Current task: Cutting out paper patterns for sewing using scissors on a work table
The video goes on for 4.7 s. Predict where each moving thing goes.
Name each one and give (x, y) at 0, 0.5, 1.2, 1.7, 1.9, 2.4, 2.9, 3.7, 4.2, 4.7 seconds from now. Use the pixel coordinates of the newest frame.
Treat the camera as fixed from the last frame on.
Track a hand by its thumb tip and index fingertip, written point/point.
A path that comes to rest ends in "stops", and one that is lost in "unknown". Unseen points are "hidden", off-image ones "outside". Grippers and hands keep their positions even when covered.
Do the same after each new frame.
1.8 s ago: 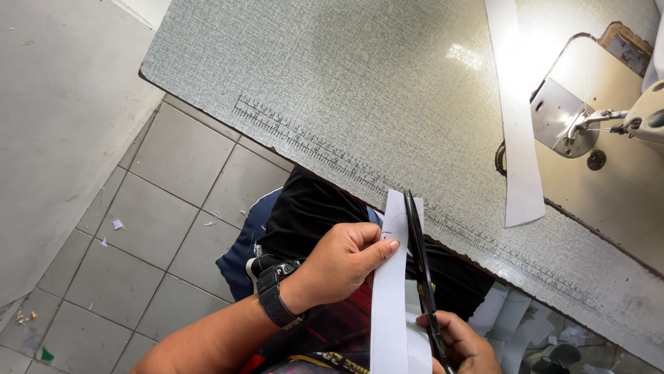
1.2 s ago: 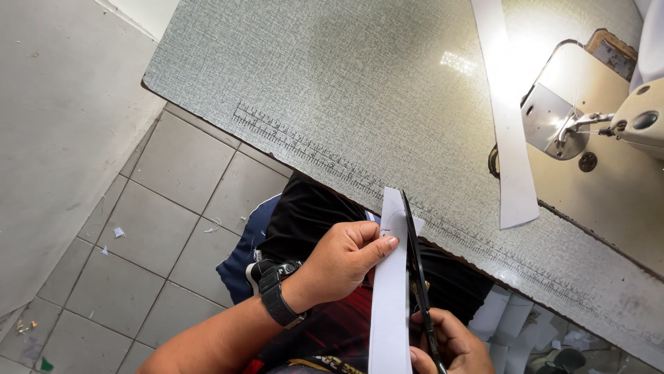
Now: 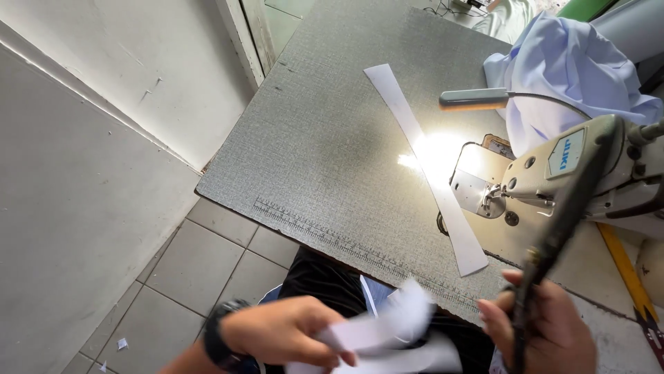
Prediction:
black tailor's scissors: (545, 251) (395, 302) (406, 306) (386, 319) (359, 333) (365, 291) (415, 240) (481, 253) (424, 339) (418, 343)
white paper strip with pen marks: (363, 338) (360, 360) (351, 343) (353, 363) (349, 358) (346, 309) (355, 276) (368, 276) (353, 243) (345, 243)
left hand: (338, 360)/(351, 360) (352, 363)/(336, 360) (329, 331)/(315, 335) (334, 357)/(317, 358) (322, 337)/(305, 337) (359, 311)/(373, 325) (385, 289)/(387, 304) (394, 283)/(394, 316) (381, 245)/(389, 256) (365, 242)/(380, 258)
right hand: (482, 305)/(507, 275) (401, 370)/(402, 316) outside/(405, 341) (394, 372)/(394, 332) outside/(379, 351) (375, 354)/(372, 316) (405, 314)/(410, 275) (428, 322)/(448, 289) outside/(410, 362) outside/(408, 365)

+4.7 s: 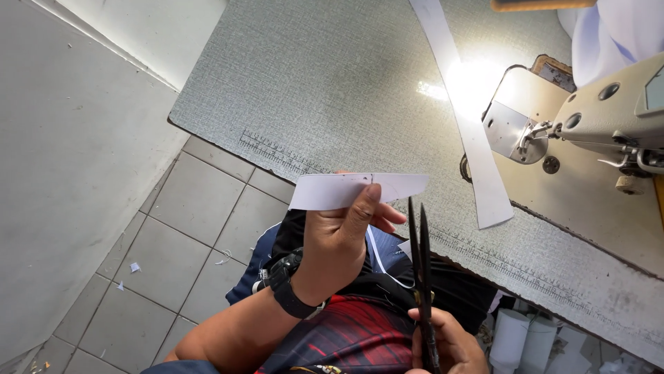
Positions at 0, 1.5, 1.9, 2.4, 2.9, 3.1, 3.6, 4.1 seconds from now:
black tailor's scissors: (423, 293) (422, 280) (422, 279) (423, 280) (428, 281) (430, 282) (432, 285) (437, 287)
white paper strip with pen marks: (351, 190) (358, 218) (359, 218) (359, 219) (363, 220) (362, 221) (363, 218) (364, 215)
left hand: (376, 190)/(392, 209) (397, 222)/(403, 248) (396, 221)/(401, 248) (398, 224)/(406, 231) (400, 229)/(411, 231) (400, 230)/(411, 236) (405, 230)/(417, 246) (406, 234)/(408, 259)
right hand: (400, 370)/(410, 313) (402, 366)/(405, 304) (404, 365)/(405, 303) (401, 368)/(407, 306) (407, 366)/(411, 306) (407, 363)/(413, 310) (440, 356)/(417, 316) (449, 348)/(426, 320)

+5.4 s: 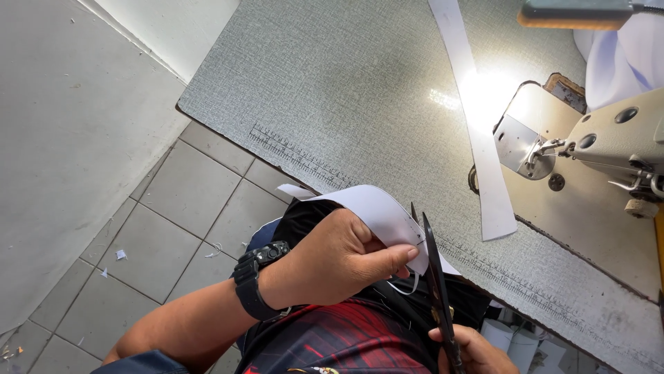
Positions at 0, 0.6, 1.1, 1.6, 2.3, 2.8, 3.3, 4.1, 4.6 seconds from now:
black tailor's scissors: (438, 297) (436, 301) (434, 300) (429, 303) (422, 310) (417, 315) stops
white paper strip with pen marks: (379, 211) (379, 205) (377, 203) (377, 205) (370, 213) (366, 152) (366, 154) (366, 173) (366, 173)
left hand: (413, 255)/(400, 277) (409, 254)/(405, 266) (404, 253)/(396, 266) (396, 241)/(392, 260) (382, 197)/(384, 185) outside (374, 250)/(367, 268) (390, 244)/(392, 256) (384, 237)/(381, 256)

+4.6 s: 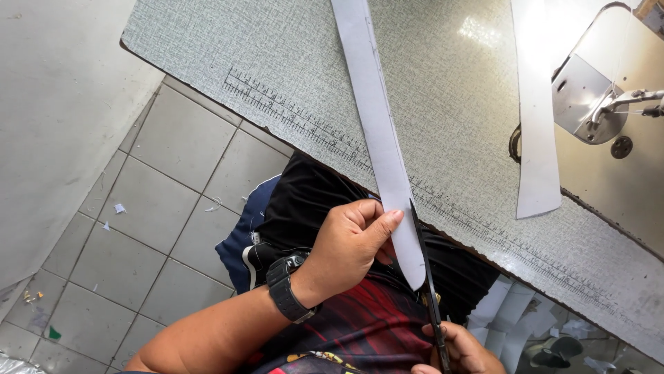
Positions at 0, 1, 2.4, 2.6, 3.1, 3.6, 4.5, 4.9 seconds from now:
black tailor's scissors: (429, 289) (428, 286) (430, 282) (431, 284) (430, 279) (429, 274) (430, 277) (430, 271)
white paper strip with pen marks: (380, 135) (389, 151) (395, 166) (394, 174) (398, 178) (400, 188) (404, 197) (406, 202)
left hand: (399, 215)/(395, 236) (404, 224)/(397, 244) (405, 222)/(402, 244) (402, 213)/(394, 236) (407, 226)/(398, 248) (412, 246)/(402, 266) (407, 229)/(399, 250) (411, 249)/(400, 268)

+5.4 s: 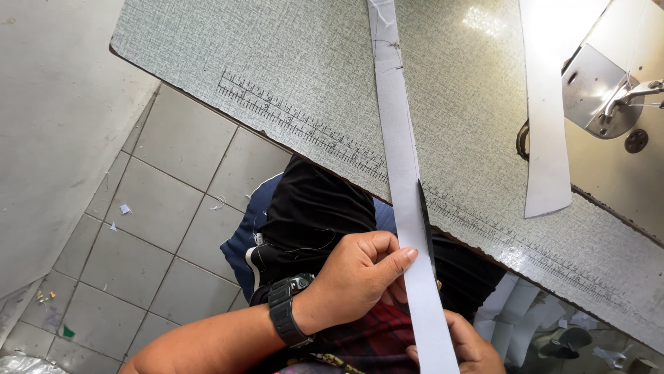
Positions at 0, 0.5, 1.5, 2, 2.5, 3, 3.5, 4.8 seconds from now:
black tailor's scissors: (435, 272) (437, 275) (435, 273) (439, 275) (436, 273) (438, 272) (437, 272) (427, 257)
white paper strip with pen marks: (407, 208) (408, 218) (411, 230) (418, 247) (418, 250) (418, 260) (417, 253) (404, 274)
left hand: (413, 249)/(401, 271) (412, 235)/(403, 256) (415, 258)/(410, 276) (416, 236)/(404, 257) (416, 243)/(406, 263) (418, 252)/(407, 271) (417, 253)/(403, 274) (407, 241)/(407, 247)
right hand: (411, 357)/(421, 315) (412, 357)/(425, 318) (423, 371)/(427, 313) (429, 372)/(427, 315) (420, 369)/(426, 310) (420, 360)/(426, 308) (414, 348)/(419, 302) (398, 321)/(404, 293)

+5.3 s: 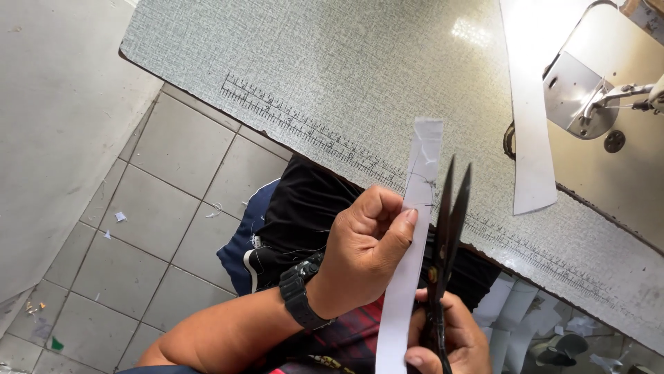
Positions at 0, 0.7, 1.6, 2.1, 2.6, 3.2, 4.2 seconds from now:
black tailor's scissors: (439, 268) (438, 276) (436, 276) (437, 275) (441, 275) (444, 276) (451, 278)
white paper strip with pen marks: (409, 255) (420, 258) (419, 259) (420, 260) (426, 264) (424, 266) (413, 268)
left hand: (413, 216)/(404, 230) (424, 223)/(407, 239) (422, 223)/(405, 240) (424, 226)/(405, 242) (426, 233)/(407, 249) (428, 237)/(405, 251) (420, 243)/(399, 250)
right hand: (406, 351)/(417, 294) (396, 355)/(412, 295) (397, 354)/(413, 294) (395, 349)/(411, 298) (399, 349)/(417, 294) (401, 353)/(421, 296) (414, 361)/(432, 308)

